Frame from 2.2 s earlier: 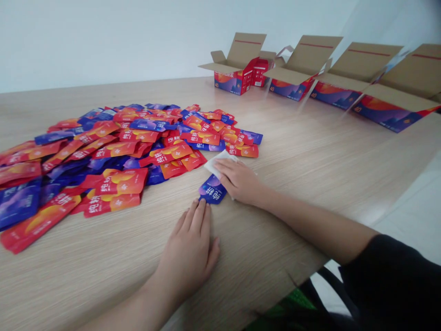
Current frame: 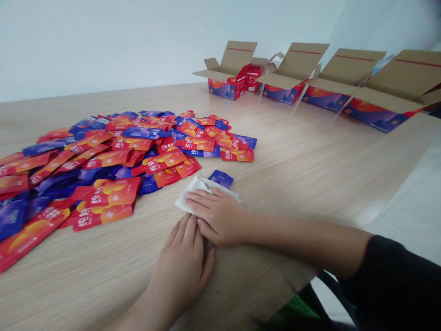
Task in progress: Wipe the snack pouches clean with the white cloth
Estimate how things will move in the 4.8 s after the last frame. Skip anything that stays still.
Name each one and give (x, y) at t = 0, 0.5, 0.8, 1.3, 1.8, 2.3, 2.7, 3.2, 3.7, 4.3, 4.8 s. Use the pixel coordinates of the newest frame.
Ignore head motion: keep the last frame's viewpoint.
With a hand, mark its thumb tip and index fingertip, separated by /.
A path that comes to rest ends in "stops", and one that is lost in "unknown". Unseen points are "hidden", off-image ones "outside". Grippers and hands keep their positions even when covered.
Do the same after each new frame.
white cloth: (205, 197) (210, 189) (207, 195) (214, 182) (225, 171) (223, 176) (226, 172) (224, 174) (223, 174) (214, 185) (213, 187)
right hand: (201, 212)/(190, 195) (206, 201)/(195, 189) (203, 207)/(192, 193) (207, 200)/(198, 185) (213, 188)/(207, 173) (209, 197)/(203, 178) (213, 189)/(208, 174) (211, 191)/(206, 175) (211, 192)/(205, 177) (204, 208)/(196, 190) (202, 210)/(195, 192)

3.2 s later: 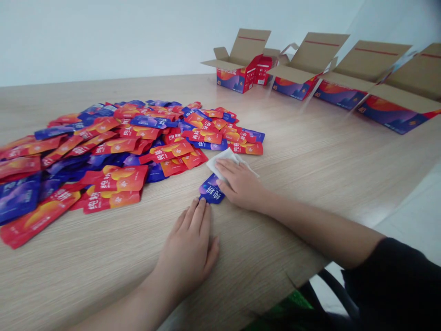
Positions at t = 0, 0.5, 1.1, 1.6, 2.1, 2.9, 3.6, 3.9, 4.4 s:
white cloth: (230, 166) (229, 167) (220, 177) (218, 179) (224, 173) (221, 174) (232, 164) (215, 181) (215, 182)
right hand: (217, 183)/(212, 167) (216, 184)/(211, 169) (209, 199)/(202, 181) (208, 200)/(201, 183) (210, 195)/(204, 178) (214, 191)/(204, 179) (219, 178)/(215, 163) (208, 202)/(200, 185) (204, 207)/(197, 187)

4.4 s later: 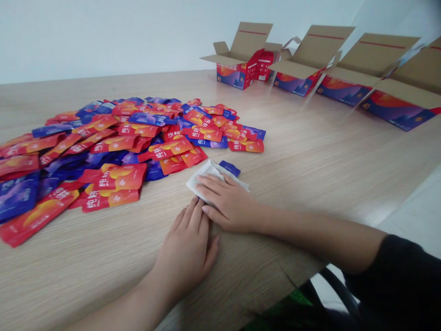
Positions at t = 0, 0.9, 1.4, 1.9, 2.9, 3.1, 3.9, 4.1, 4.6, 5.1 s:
white cloth: (214, 180) (229, 167) (230, 166) (231, 166) (228, 168) (215, 179) (225, 170) (226, 168) (229, 163) (234, 162)
right hand: (204, 206)/(197, 186) (213, 188)/(208, 169) (215, 186)/(209, 168) (215, 184)/(211, 166) (212, 190)/(209, 170) (211, 197)/(202, 180) (211, 194)/(206, 174) (217, 183)/(210, 168) (217, 182)/(212, 165) (217, 180)/(217, 161)

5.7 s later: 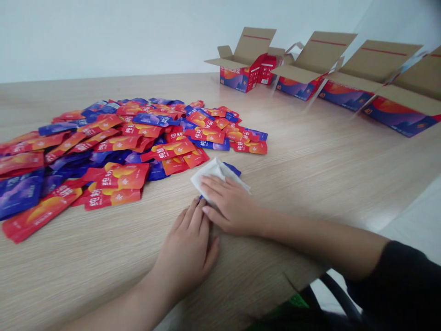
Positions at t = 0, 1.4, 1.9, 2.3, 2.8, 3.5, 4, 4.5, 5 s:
white cloth: (218, 180) (218, 176) (231, 163) (226, 170) (234, 160) (213, 183) (225, 170) (235, 158) (235, 163)
right hand: (208, 202)/(202, 180) (212, 195)/(204, 180) (219, 182)/(214, 168) (217, 186)/(209, 173) (221, 178)/(215, 166) (209, 204)/(197, 188) (218, 189)/(207, 175) (222, 180)/(218, 164) (226, 182)/(218, 161)

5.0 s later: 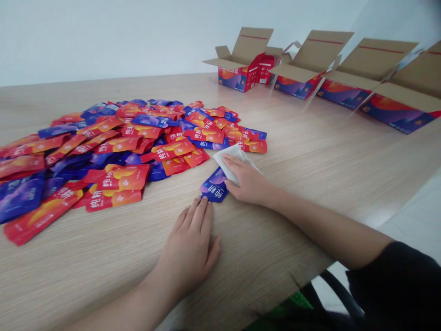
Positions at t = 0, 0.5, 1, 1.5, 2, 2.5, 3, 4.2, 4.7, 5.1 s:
white cloth: (235, 163) (239, 163) (242, 160) (240, 161) (253, 169) stops
blue snack pouch: (219, 183) (220, 185) (213, 190) (208, 184) (212, 194) (208, 189) (215, 201) (211, 204) (212, 204) (201, 211)
left hand: (215, 236)/(212, 206) (214, 235)/(210, 212) (206, 199)/(192, 185) (196, 197)/(198, 194) (200, 198)/(192, 204) (200, 196)/(202, 194) (207, 221)/(212, 202) (219, 236)/(211, 198) (218, 237)/(212, 198) (233, 227)/(243, 204)
right hand: (226, 182)/(218, 161) (237, 183)/(225, 161) (249, 172)/(244, 166) (244, 172)/(237, 164) (227, 191)/(229, 190) (224, 190)/(223, 187) (240, 191)/(224, 202) (218, 228)/(210, 187) (218, 220)/(214, 184) unknown

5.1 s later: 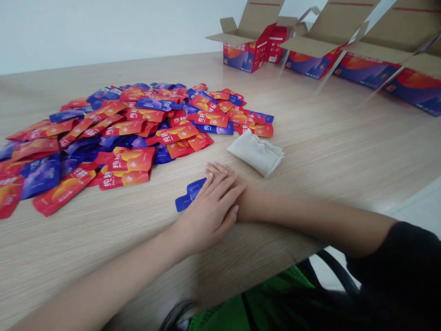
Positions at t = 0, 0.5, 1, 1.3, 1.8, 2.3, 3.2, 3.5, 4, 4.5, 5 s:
blue snack pouch: (203, 191) (199, 195) (209, 185) (212, 184) (212, 184) (213, 185) (223, 227) (222, 234) (216, 222) (217, 213) (213, 205)
left hand: (235, 206)/(245, 186) (234, 201)/(244, 188) (215, 219)/(206, 188) (218, 219)/(207, 190) (218, 214)/(211, 188) (207, 189)/(203, 175) (213, 190)/(211, 199) (214, 193)/(210, 205) (211, 188)/(202, 202) (214, 189)/(214, 196) (215, 192)/(212, 194)

